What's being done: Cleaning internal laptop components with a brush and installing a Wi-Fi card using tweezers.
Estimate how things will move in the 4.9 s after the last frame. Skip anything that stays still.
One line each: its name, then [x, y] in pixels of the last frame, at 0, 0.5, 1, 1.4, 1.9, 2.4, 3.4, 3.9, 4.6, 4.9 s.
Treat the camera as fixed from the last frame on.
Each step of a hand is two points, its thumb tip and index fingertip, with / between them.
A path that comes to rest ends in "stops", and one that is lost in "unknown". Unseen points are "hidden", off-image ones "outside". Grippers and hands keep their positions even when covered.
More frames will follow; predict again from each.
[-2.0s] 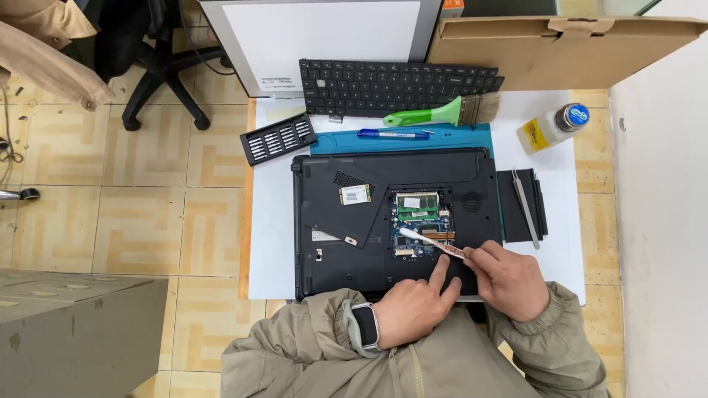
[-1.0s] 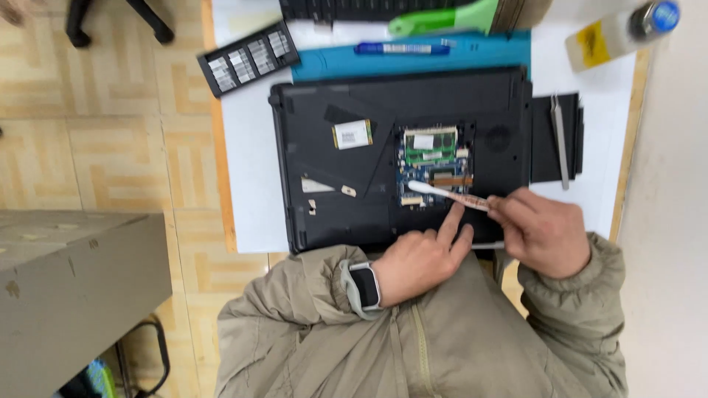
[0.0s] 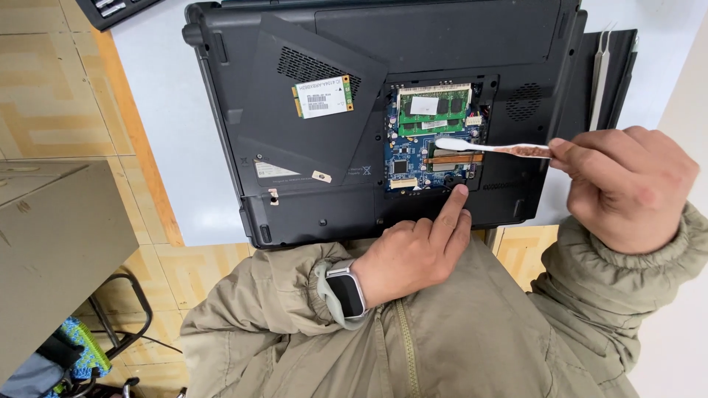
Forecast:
white and orange toothbrush: [515, 149] [505, 148] [532, 149] [501, 152] [532, 148] [479, 155] [485, 152] [504, 152] [468, 157] [470, 165]
right hand: [568, 137]/[557, 152] [556, 133]/[546, 147] [582, 138]/[574, 151] [550, 147]/[541, 152] [583, 135]/[577, 156] [526, 147]/[519, 156] [534, 144]/[528, 152] [548, 154]/[547, 153] [521, 148]/[509, 155] [526, 157]/[511, 161]

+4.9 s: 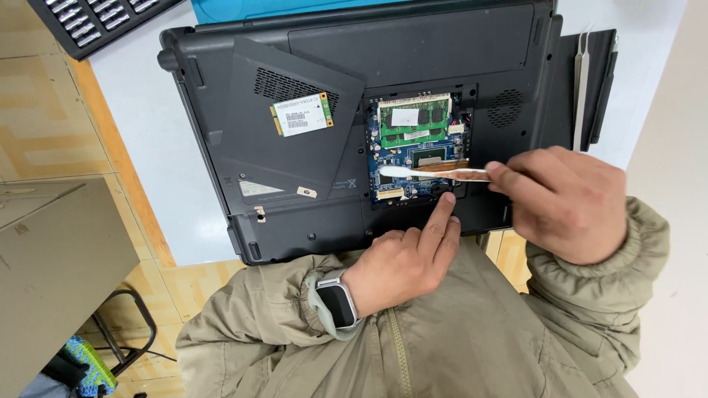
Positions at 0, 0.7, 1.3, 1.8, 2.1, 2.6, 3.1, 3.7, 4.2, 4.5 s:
white and orange toothbrush: [456, 175] [460, 187] [457, 194] [504, 65] [464, 83] [550, 101] [554, 145] [451, 198] [452, 198] [455, 192]
left hand: [437, 241]/[450, 222] [435, 240]/[450, 222] [436, 240]/[452, 223] [438, 239]/[451, 222] [450, 240]/[452, 223] [444, 238]/[449, 224] [445, 229]/[446, 222] [454, 241]/[470, 216] [446, 245]/[470, 222] [449, 245]/[462, 224]
right hand: [510, 165]/[496, 169] [513, 181]/[500, 183] [502, 188]/[496, 195] [475, 117]/[513, 79] [464, 105]/[490, 84] [530, 90]/[533, 97] [561, 160]/[558, 140] [505, 202]/[483, 203] [503, 195]/[487, 201] [513, 186]/[491, 195]

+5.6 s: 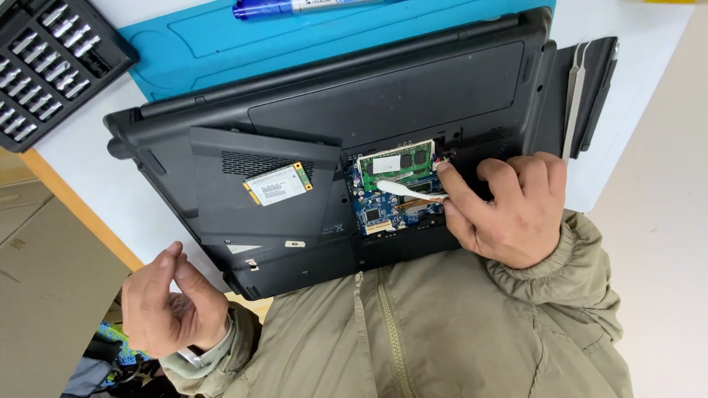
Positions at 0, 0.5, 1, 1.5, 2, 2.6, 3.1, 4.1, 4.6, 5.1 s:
white and orange toothbrush: [436, 198] [439, 196] [444, 202] [441, 199] [452, 198] [460, 228] [438, 227] [452, 217] [462, 216] [462, 216]
curved metal tweezers: [573, 102] [573, 102] [573, 102] [573, 102] [573, 102] [573, 102] [573, 102] [573, 102] [573, 102] [633, 171]
left hand: [171, 260]/[169, 257] [181, 256]/[175, 252] [177, 275]/[169, 266] [177, 274]/[172, 265] [174, 273]/[169, 264] [181, 277]/[174, 265] [181, 267]/[179, 260] [194, 268]/[192, 257] [189, 271]/[186, 257] [187, 268]/[185, 256]
right hand: [448, 201]/[440, 163] [453, 208]/[439, 160] [432, 219]/[445, 167] [432, 207]/[439, 165] [453, 211]/[468, 178] [470, 233]/[477, 225] [476, 239]/[460, 232] [469, 226]/[466, 215] [580, 130]/[598, 117] [635, 198]/[636, 179]

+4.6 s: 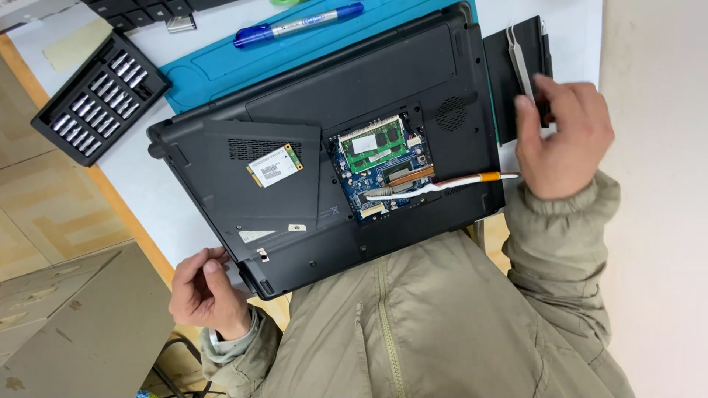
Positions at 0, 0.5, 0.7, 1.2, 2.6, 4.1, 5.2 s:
curved metal tweezers: [521, 73] [576, 112] [467, 179] [445, 171] [438, 164] [462, 163] [454, 154]
right hand: [524, 93]/[536, 80] [583, 132]/[577, 115] [473, 192]/[470, 170] [451, 189]/[457, 175] [452, 180]/[451, 182] [470, 175]/[471, 161] [468, 163]/[469, 160]

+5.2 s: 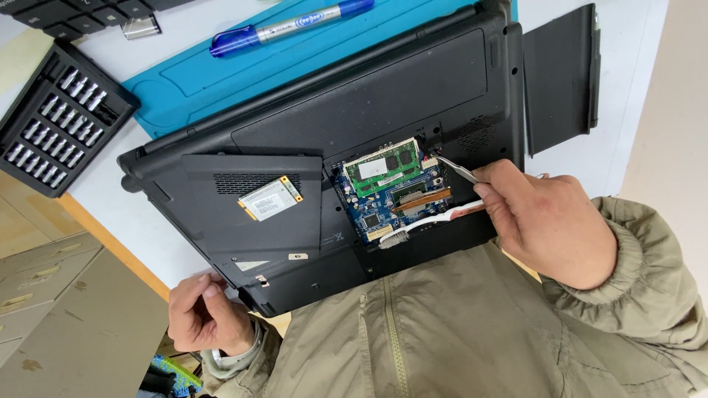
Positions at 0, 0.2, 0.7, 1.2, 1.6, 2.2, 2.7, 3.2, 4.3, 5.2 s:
curved metal tweezers: [469, 176] [468, 176] [468, 177] [476, 181] [469, 182] [464, 172] [476, 163] [484, 159] [505, 167] [470, 164]
left hand: [207, 284]/[207, 280] [207, 285]/[206, 280] [207, 284]/[206, 279] [205, 284]/[206, 280] [205, 286]/[206, 281] [206, 285]/[207, 279] [207, 286]/[208, 279] [210, 287]/[213, 278] outside outside
right hand: [485, 192]/[486, 187] [484, 191]/[483, 188] [485, 193]/[479, 186] [491, 198]/[488, 181] [476, 198]/[480, 183] [479, 181]/[480, 178] [488, 179]/[496, 168] [499, 176]/[501, 161] [515, 189]/[514, 174] [483, 162]/[488, 155]

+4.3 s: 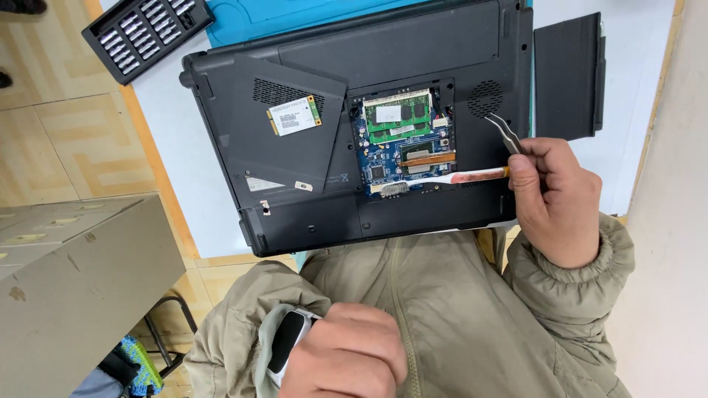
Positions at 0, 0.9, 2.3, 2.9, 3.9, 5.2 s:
curved metal tweezers: [511, 139] [479, 135] [580, 98] [562, 97] [555, 103] [553, 103]
left hand: [387, 386]/outside [382, 347]/[351, 378] [426, 105]/[413, 125] [426, 114]/[431, 121] [410, 132]/[420, 125] [413, 130]/[419, 147]
right hand: [518, 158]/[519, 149] [491, 133]/[497, 127] [576, 100]/[579, 87] [562, 100]/[563, 90] [551, 104]/[552, 91] [548, 106]/[550, 93]

